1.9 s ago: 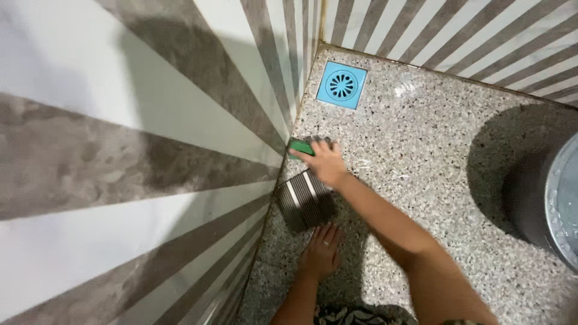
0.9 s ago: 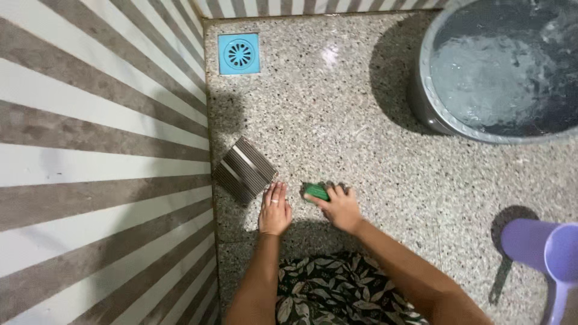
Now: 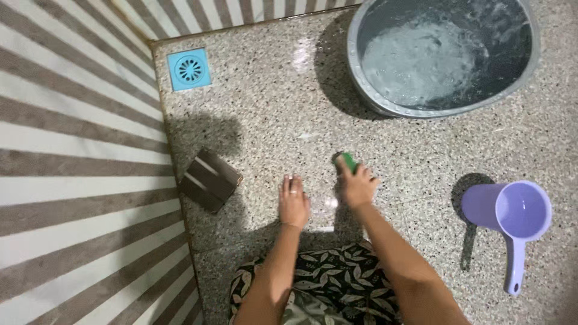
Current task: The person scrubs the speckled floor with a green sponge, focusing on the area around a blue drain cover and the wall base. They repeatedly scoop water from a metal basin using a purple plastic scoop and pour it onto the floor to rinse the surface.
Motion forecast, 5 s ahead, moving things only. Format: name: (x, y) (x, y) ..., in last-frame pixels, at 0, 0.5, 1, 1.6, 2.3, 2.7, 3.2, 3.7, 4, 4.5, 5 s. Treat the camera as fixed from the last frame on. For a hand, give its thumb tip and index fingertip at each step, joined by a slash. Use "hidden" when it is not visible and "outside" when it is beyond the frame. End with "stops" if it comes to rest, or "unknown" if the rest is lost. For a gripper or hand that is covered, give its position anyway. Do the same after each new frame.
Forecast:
green scrub brush: (349, 164) (344, 189) (400, 165) (380, 188) (390, 161) (424, 171) (429, 170) (416, 180) (406, 177) (440, 142) (418, 150)
left hand: (305, 193)/(298, 177) (305, 192)/(296, 173) (308, 191)/(298, 174) (319, 185)/(307, 170) (323, 183)/(309, 170) (325, 185)/(313, 172) (322, 183)/(309, 169) (380, 174)/(357, 154) (385, 176)/(355, 156) (395, 195)/(360, 156) (396, 187)/(366, 146)
right hand: (338, 189)/(339, 160) (353, 201)/(340, 189) (384, 181)/(380, 165) (388, 203)/(375, 189) (387, 174)/(382, 156) (426, 181)/(418, 166) (418, 184)/(422, 172) (419, 202)/(411, 199) (410, 183)/(408, 180) (430, 159)/(434, 144) (411, 170)/(408, 145)

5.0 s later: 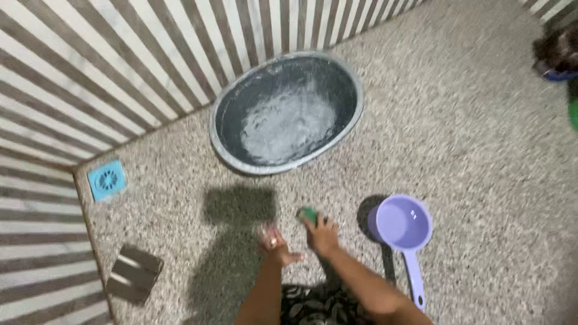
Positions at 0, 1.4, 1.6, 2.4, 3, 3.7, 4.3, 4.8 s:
green scrub brush: (311, 217) (341, 197) (341, 206) (327, 198) (344, 175) (352, 182) (363, 215) (380, 229)
left hand: (304, 256)/(270, 225) outside outside (299, 217)/(291, 202) (298, 223)/(290, 207) (296, 219)/(289, 203) (293, 219)/(288, 202) (294, 213)/(287, 198)
right hand: (312, 237)/(301, 215) (331, 204)/(345, 181) (332, 212)/(343, 191) (331, 221)/(325, 207) (336, 195)/(336, 189) (338, 200)/(341, 189) (354, 228)/(358, 210) (384, 217)/(388, 214)

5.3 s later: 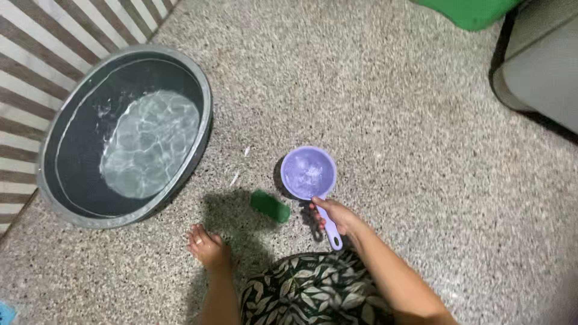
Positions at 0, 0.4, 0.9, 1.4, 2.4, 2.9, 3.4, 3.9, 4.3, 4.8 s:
green scrub brush: (270, 206) (284, 169) (303, 139) (293, 130) (253, 95) (243, 61) (245, 66) (251, 43) (250, 34) (260, 26)
purple plastic scoop: (309, 174) (332, 162) (371, 111) (377, 124) stops
left hand: (211, 231)/(196, 222) (295, 176)/(279, 165) (313, 153)/(288, 138) (258, 153)/(236, 142) (234, 127)/(225, 115) (231, 125)/(222, 111) (231, 122)/(222, 109) (234, 119)/(225, 109) (235, 117)/(227, 107) (233, 123)/(222, 116)
right hand: (314, 198)/(311, 208) (337, 193)/(337, 191) (372, 144)/(373, 145) (294, 148)/(316, 133) (256, 126)/(266, 114) (242, 97)/(258, 91) (246, 100)/(260, 89) (252, 77)/(268, 68) (249, 68)/(266, 65) (269, 60)/(265, 51)

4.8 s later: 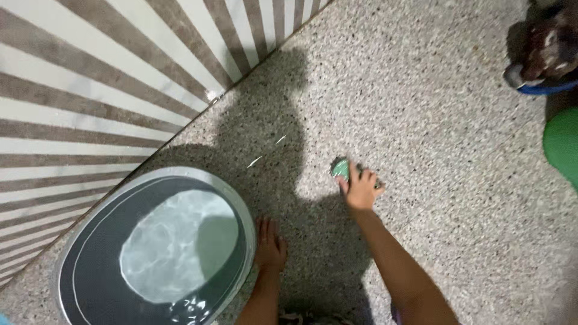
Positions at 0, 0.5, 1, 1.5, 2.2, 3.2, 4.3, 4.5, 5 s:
green scrub brush: (347, 172) (324, 201) (317, 210) (314, 190) (286, 188) (331, 164) (349, 223) (389, 191) (349, 213)
left hand: (280, 236)/(271, 220) (284, 234)/(275, 219) (287, 234)/(281, 214) (289, 234)/(280, 213) (292, 219)/(273, 198) (291, 211)/(282, 191) (299, 210)/(286, 191) (300, 213)/(289, 193) (298, 205)/(291, 199)
right hand: (345, 178)/(343, 165) (320, 207)/(336, 201) (320, 214)/(311, 198) (313, 205)/(314, 182) (293, 194)/(282, 181) (333, 172)/(337, 160) (349, 231)/(354, 212) (384, 194)/(398, 183) (351, 217)/(362, 202)

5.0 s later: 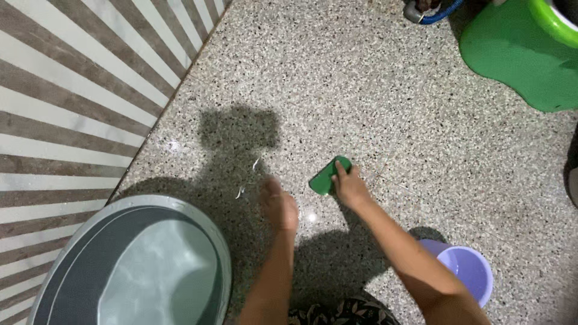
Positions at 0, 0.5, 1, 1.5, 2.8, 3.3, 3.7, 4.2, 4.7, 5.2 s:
green scrub brush: (330, 175) (331, 186) (347, 171) (369, 164) (350, 141) (307, 165) (326, 157) (365, 157) (368, 183) (382, 152)
left hand: (277, 186)/(269, 184) (321, 208)/(311, 186) (320, 206)/(312, 183) (320, 206)/(312, 184) (322, 205)/(308, 182) (322, 204)/(303, 182) (321, 204)/(303, 182) (323, 203)/(311, 181) (327, 206)/(328, 187) (330, 179)/(330, 160)
right hand: (333, 178)/(338, 161) (327, 202)/(322, 176) (344, 180)/(343, 169) (362, 168)/(371, 162) (339, 148)/(345, 132) (303, 177)/(296, 161) (320, 167)/(317, 154) (358, 161)/(373, 161) (367, 185)/(365, 177) (378, 152)/(390, 156)

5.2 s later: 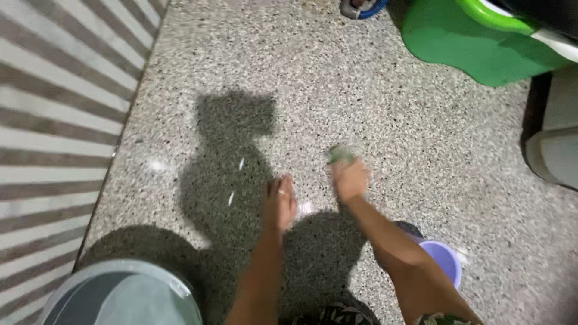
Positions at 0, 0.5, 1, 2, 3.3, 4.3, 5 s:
green scrub brush: (342, 159) (301, 148) (296, 77) (265, 89) (340, 86) (324, 108) (324, 108)
purple plastic scoop: (436, 265) (436, 265) (436, 265) (436, 265) (436, 265) (421, 225) (400, 69)
left hand: (293, 197)/(289, 179) (262, 153)/(250, 136) (257, 144)/(242, 128) (260, 145)/(240, 130) (295, 123)/(284, 99) (313, 142)/(302, 121) (306, 135)/(284, 109)
right hand: (338, 159)/(352, 160) (301, 140)/(296, 131) (279, 81)/(290, 69) (252, 86)/(248, 74) (330, 85)/(347, 86) (429, 225)/(426, 238) (395, 85)/(390, 92)

